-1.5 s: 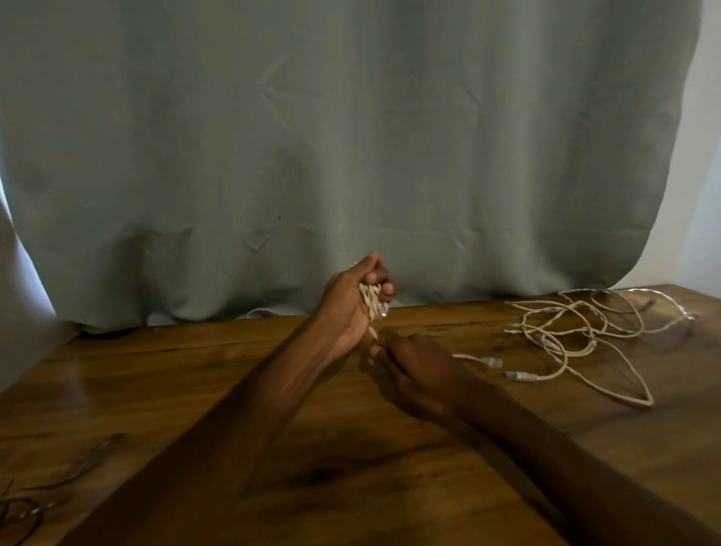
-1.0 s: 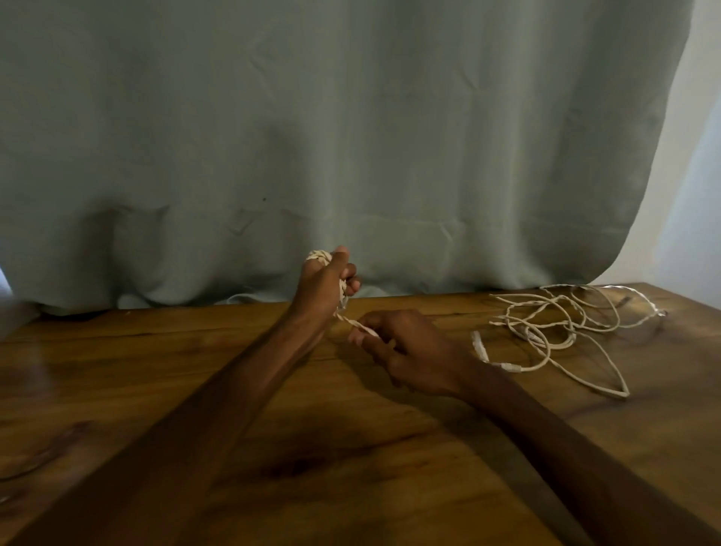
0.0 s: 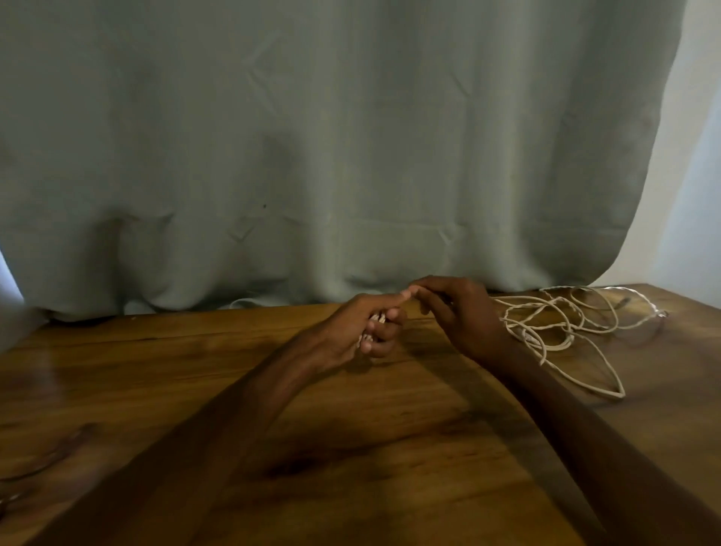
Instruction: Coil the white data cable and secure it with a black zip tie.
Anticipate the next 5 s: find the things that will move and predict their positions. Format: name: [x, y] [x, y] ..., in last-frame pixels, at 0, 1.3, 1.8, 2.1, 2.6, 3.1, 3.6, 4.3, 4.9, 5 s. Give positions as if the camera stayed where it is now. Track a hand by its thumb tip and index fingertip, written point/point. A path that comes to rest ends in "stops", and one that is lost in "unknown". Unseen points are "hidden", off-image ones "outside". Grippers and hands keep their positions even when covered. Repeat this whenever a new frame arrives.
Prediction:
white data cable: [375, 328] [368, 314] [344, 309] [346, 311] [370, 327] [387, 332] [374, 325] [335, 310] [347, 305] [338, 299]
left hand: [405, 293]/[394, 316] [365, 275]/[360, 309] [327, 278]/[328, 293] [331, 275]/[337, 299] [365, 293]/[364, 313] [380, 290]/[383, 319] [360, 280]/[365, 315] [313, 266]/[322, 295] [333, 285]/[326, 293] [324, 278]/[317, 288]
right hand: [414, 285]/[407, 294] [384, 298]/[373, 318] [392, 322]/[380, 336] [377, 325]/[366, 337] [408, 314]/[407, 314] [405, 307]/[404, 307] [377, 306]/[355, 330] [361, 352]/[345, 361] [363, 334]/[349, 337] [350, 338]/[338, 345]

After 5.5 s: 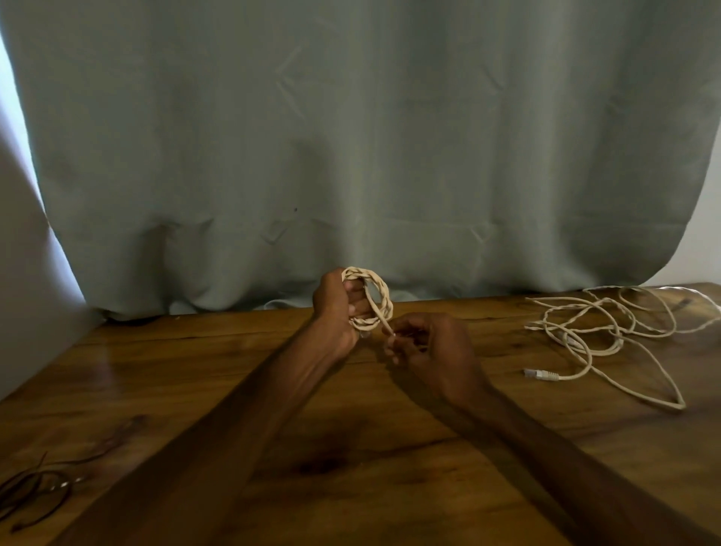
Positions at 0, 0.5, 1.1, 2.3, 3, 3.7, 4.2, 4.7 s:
white data cable: [367, 299] [385, 314] [390, 309] [392, 303] [396, 316] [397, 327] [391, 326] [379, 327]
left hand: [356, 279]/[357, 289] [361, 290]/[385, 301] [357, 282]/[383, 296] [372, 285]/[383, 289] [374, 289]/[391, 297] [380, 294]/[393, 310] [374, 292]/[388, 310] [368, 291]/[373, 311]
right hand: [395, 337]/[385, 341] [394, 345]/[382, 331] [390, 330]/[385, 315] [400, 308]/[386, 304] [383, 331]/[373, 327] [385, 337]/[375, 335] [385, 335]/[390, 318] [389, 323]/[379, 313]

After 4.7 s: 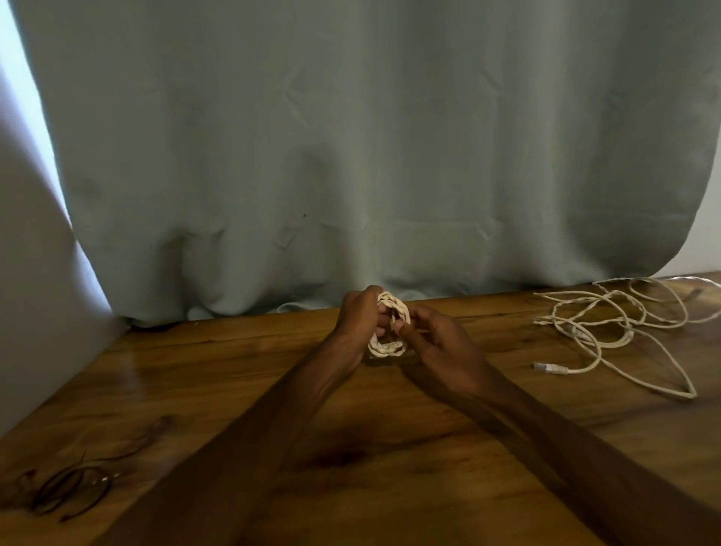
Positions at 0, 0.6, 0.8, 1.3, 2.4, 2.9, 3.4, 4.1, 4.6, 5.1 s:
white data cable: [390, 325] [275, 369] [226, 345] [150, 327] [229, 322] [150, 305] [122, 310] [165, 317] [224, 333] [329, 324]
short black zip tie: [101, 495] [101, 495] [101, 495] [101, 495] [101, 495] [101, 495] [101, 495] [115, 467] [281, 327] [347, 304]
long curled black tie: [61, 484] [61, 484] [61, 484] [61, 484] [202, 425] [184, 420] [178, 411] stops
left hand: [378, 291]/[383, 311] [292, 313]/[281, 351] [231, 299]/[226, 340] [131, 290]/[131, 323] [211, 294]/[221, 313] [124, 285]/[130, 302] [94, 290]/[104, 308] [136, 288]/[150, 308] [215, 296]/[220, 326] [333, 285]/[324, 321]
right hand: [399, 321]/[390, 312] [278, 358]/[272, 348] [227, 364]/[255, 303] [112, 460]/[106, 451] [227, 400]/[219, 397] [185, 403]/[181, 398] [172, 382]/[156, 386] [132, 438]/[142, 448] [295, 346]/[287, 341] [365, 319]/[360, 308]

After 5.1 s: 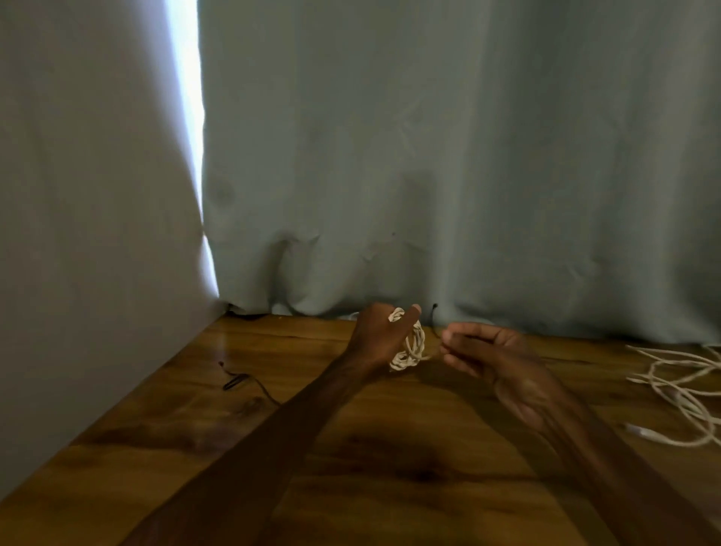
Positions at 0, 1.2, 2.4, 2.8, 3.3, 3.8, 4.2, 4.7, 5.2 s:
white data cable: [408, 341] [436, 366] [460, 350] [461, 349] [450, 342] [444, 350] [437, 346] [453, 360] [461, 360]
short black zip tie: [435, 326] [438, 347] [459, 360] [461, 356] [464, 351] [449, 340] [437, 332] [461, 335] [467, 355]
left hand: [417, 305]/[402, 338] [441, 324]/[442, 359] [456, 323]/[461, 348] [463, 333]/[460, 346] [447, 333]/[444, 338] [445, 333]/[443, 340] [431, 327]/[433, 326] [456, 332]/[458, 336] [464, 351]/[465, 346]
right hand: [453, 344]/[446, 333] [459, 357]/[445, 352] [473, 366]/[467, 362] [461, 368]/[457, 360] [449, 362]/[449, 356] [456, 339]/[456, 333] [451, 346]/[452, 335] [468, 338]/[468, 332] [470, 348]/[474, 352]

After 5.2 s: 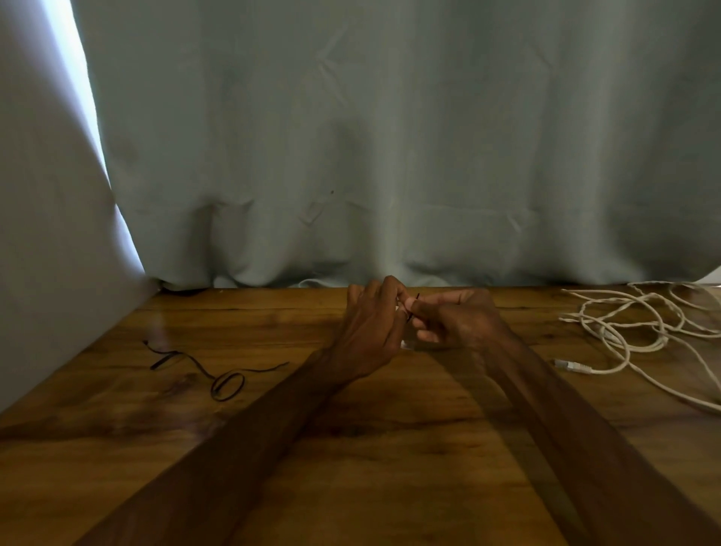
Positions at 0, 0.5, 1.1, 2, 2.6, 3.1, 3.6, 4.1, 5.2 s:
white data cable: [401, 315] [401, 313] [398, 317] [403, 327] [407, 331] [405, 327] [402, 323] [402, 322] [412, 323]
short black zip tie: [410, 310] [411, 303] [408, 299] [399, 295] [408, 298] [408, 300] [412, 305] [417, 310] [430, 290]
left hand: [404, 305]/[405, 300] [400, 297]/[403, 296] [400, 295]/[399, 297] [398, 288]/[396, 289] [408, 286]/[403, 291] [406, 290]/[404, 294] [408, 304]/[408, 303] [410, 303]/[411, 304] [424, 300]/[422, 301]
right hand: [409, 302]/[414, 306] [412, 296]/[414, 300] [411, 297]/[417, 295] [409, 295]/[410, 291] [413, 293]/[413, 289] [413, 296]/[412, 293] [415, 309]/[414, 300] [425, 307]/[421, 298] [445, 283]/[438, 282]

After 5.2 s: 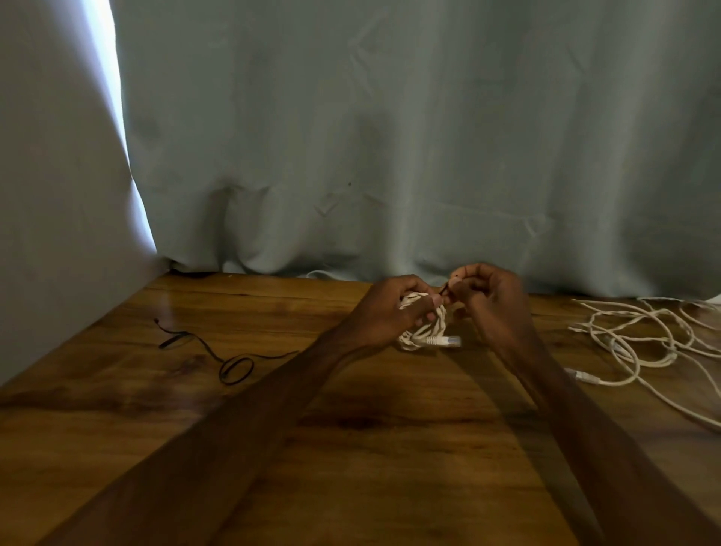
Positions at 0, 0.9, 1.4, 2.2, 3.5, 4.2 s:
white data cable: [424, 321] [411, 306] [419, 308] stops
left hand: [438, 299]/[435, 299] [427, 288]/[424, 283] [436, 292]/[434, 284] [440, 292]/[437, 283] [445, 290]/[438, 281] [447, 291]/[439, 282]
right hand: [460, 283]/[453, 282] [453, 277]/[442, 269] [459, 289]/[449, 280] [457, 281]/[451, 274] stops

